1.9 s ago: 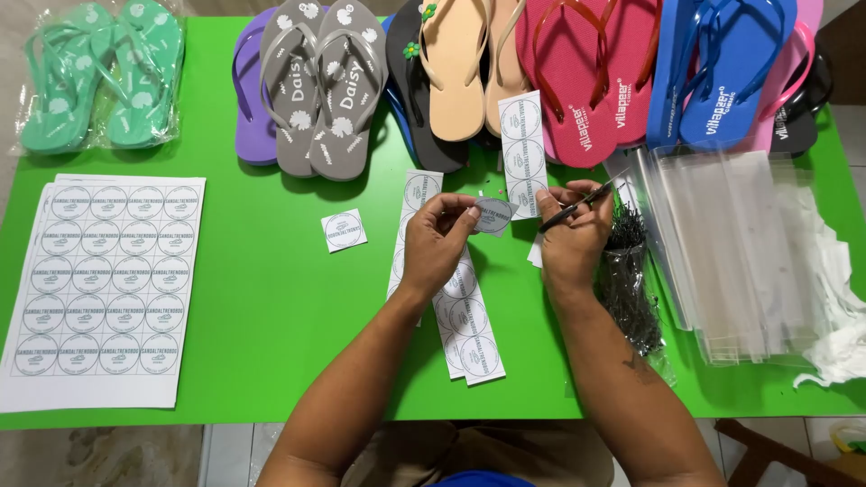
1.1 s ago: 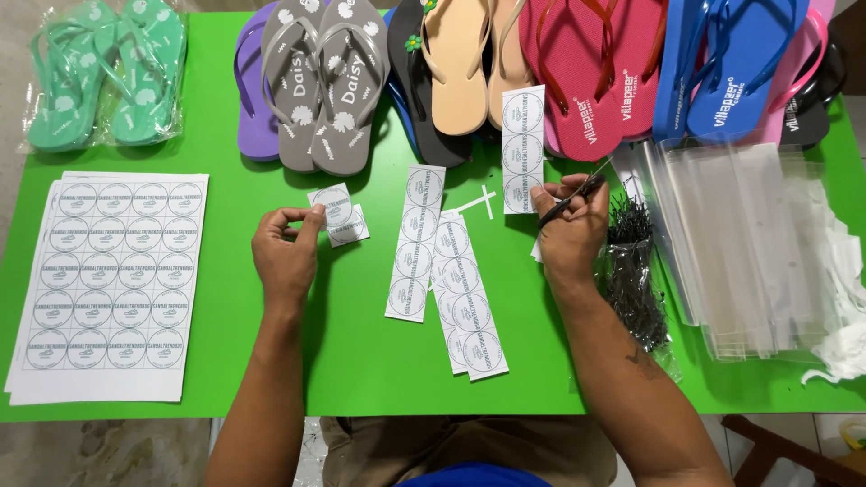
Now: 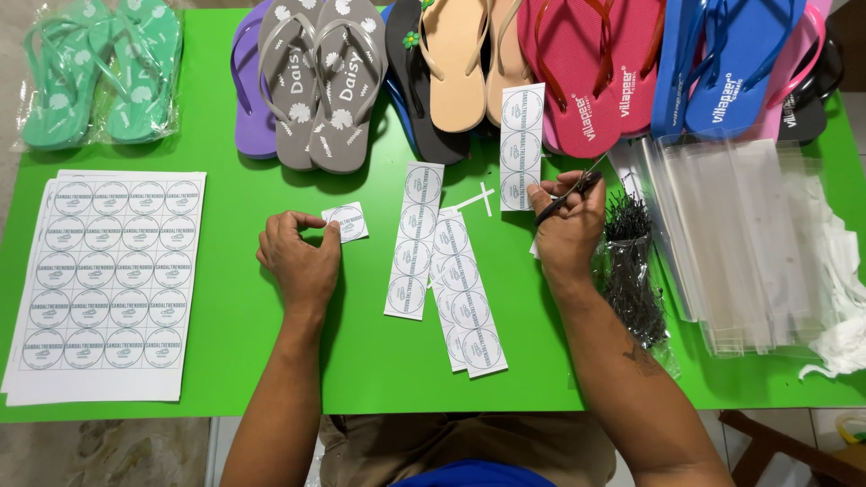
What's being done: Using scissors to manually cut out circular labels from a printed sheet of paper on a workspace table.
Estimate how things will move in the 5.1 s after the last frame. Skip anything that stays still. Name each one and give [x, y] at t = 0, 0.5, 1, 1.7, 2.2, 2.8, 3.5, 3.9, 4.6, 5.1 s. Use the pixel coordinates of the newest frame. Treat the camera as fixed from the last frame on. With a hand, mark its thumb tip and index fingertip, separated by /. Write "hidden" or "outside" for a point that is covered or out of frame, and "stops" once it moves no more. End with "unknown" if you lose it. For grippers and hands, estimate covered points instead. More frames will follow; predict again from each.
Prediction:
black-handled scissors: [571, 192] [575, 193] [570, 201] [572, 201] [571, 205] [491, 249] [503, 245] stops
printed paper label strip: [521, 147] [526, 148] [481, 166] [473, 186] [455, 178] [445, 175] [472, 188] stops
left hand: [332, 228]/[317, 230] [338, 212]/[302, 199] [487, 191]/[475, 182] [479, 195]/[473, 197] [469, 191]/[465, 196] [458, 191]/[450, 181] [485, 203]/[480, 196] [486, 205]/[479, 197] [483, 202]/[477, 195] [481, 199]/[475, 191]
right hand: [533, 184]/[564, 178] [540, 183]/[570, 176] [519, 197]/[550, 186] [529, 188]/[560, 182] [538, 199]/[538, 175] [462, 273]/[485, 281] [472, 254]/[488, 286] [472, 253]/[487, 289] [470, 247]/[481, 283] [468, 248]/[482, 283]

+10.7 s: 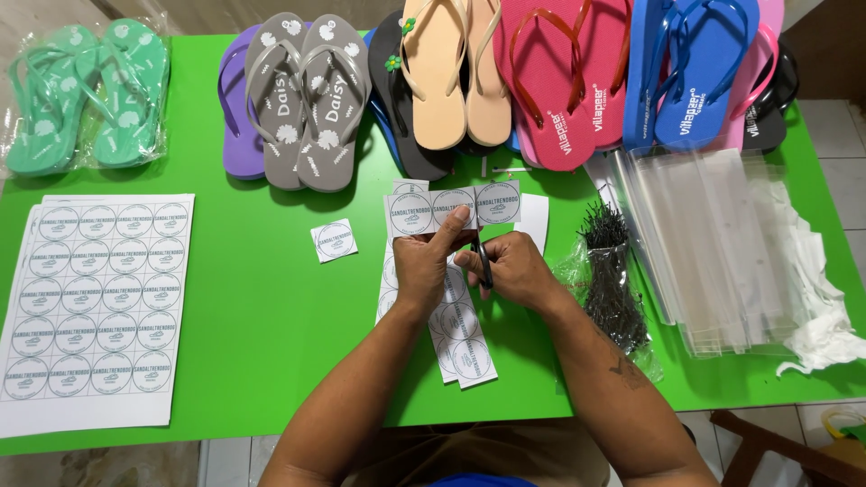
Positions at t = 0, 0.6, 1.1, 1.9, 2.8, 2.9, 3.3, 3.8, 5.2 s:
black-handled scissors: [482, 250] [482, 250] [483, 250] [482, 249] [519, 226] [544, 220] [532, 218] [559, 209] [539, 208]
printed paper label strip: [452, 208] [451, 209] [453, 210] [454, 210] [414, 193] [442, 202] [471, 222] [508, 167] [484, 179]
square paper label: hidden hidden hidden hidden hidden hidden hidden [475, 214] [333, 239]
left hand: [468, 216]/[462, 219] [466, 218]/[461, 218] [465, 223]/[461, 223] [479, 217]/[473, 220] [440, 201]/[428, 191] [462, 213]/[449, 200] [493, 225]/[487, 217] [465, 212]/[463, 196] [320, 248]/[306, 223]
right hand: [452, 254]/[470, 286] [452, 253]/[470, 286] [453, 252]/[471, 287] [451, 253]/[472, 288] [480, 230]/[482, 245] [493, 215]/[504, 203] [483, 221]/[516, 199] [518, 194]/[555, 187] [500, 201]/[534, 192]

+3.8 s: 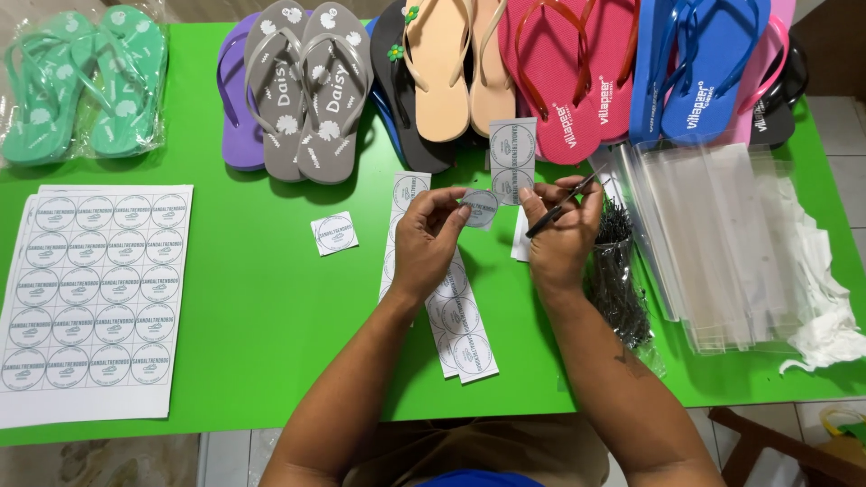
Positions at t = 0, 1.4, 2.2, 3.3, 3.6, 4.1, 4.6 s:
black-handled scissors: [563, 204] [543, 203] [546, 208] [482, 256] [488, 251] stops
printed paper label strip: [511, 161] [487, 173] [477, 178] [450, 171] [475, 191] stops
square paper label: [478, 208] [333, 233] stops
left hand: [468, 207]/[466, 190] [321, 241]/[306, 217] [450, 198]/[428, 181] [441, 185]/[437, 184] [466, 201]/[460, 198] stops
right hand: [521, 188]/[560, 182] [503, 195]/[538, 187] [502, 199]/[533, 188] [463, 268]/[468, 282] [460, 256]/[470, 275] stops

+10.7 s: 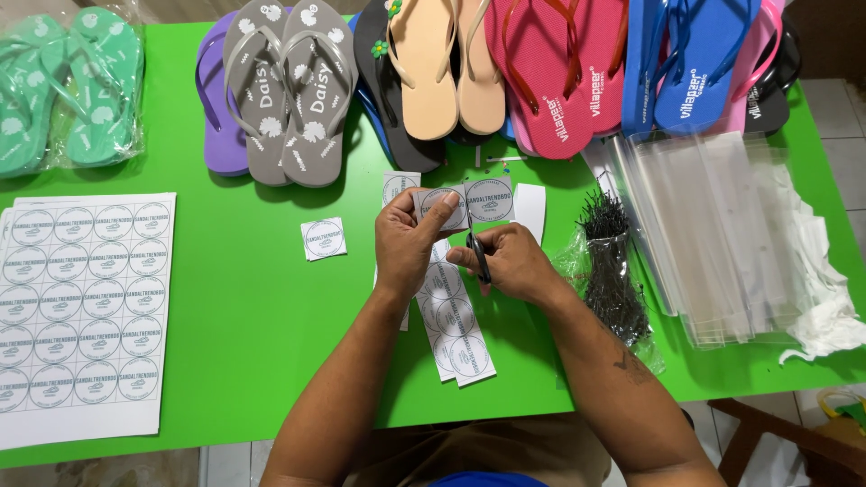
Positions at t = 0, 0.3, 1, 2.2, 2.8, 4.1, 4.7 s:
black-handled scissors: [475, 243] [474, 256] [513, 214] [507, 206] [523, 207] [565, 198] [558, 196]
printed paper label strip: [463, 203] [454, 207] [458, 208] [463, 208] [477, 193] [516, 318] [509, 304]
left hand: [454, 196]/[448, 197] [452, 199]/[432, 190] [452, 194]/[445, 188] [309, 237]/[299, 227] [440, 203]/[415, 191] [517, 336]/[505, 279] [502, 313]/[495, 295]
right hand: [445, 253]/[471, 277] [443, 264]/[472, 282] [470, 216]/[505, 202] [473, 208]/[507, 199] [487, 199]/[516, 192] [531, 176]/[561, 177] [520, 179]/[551, 179]

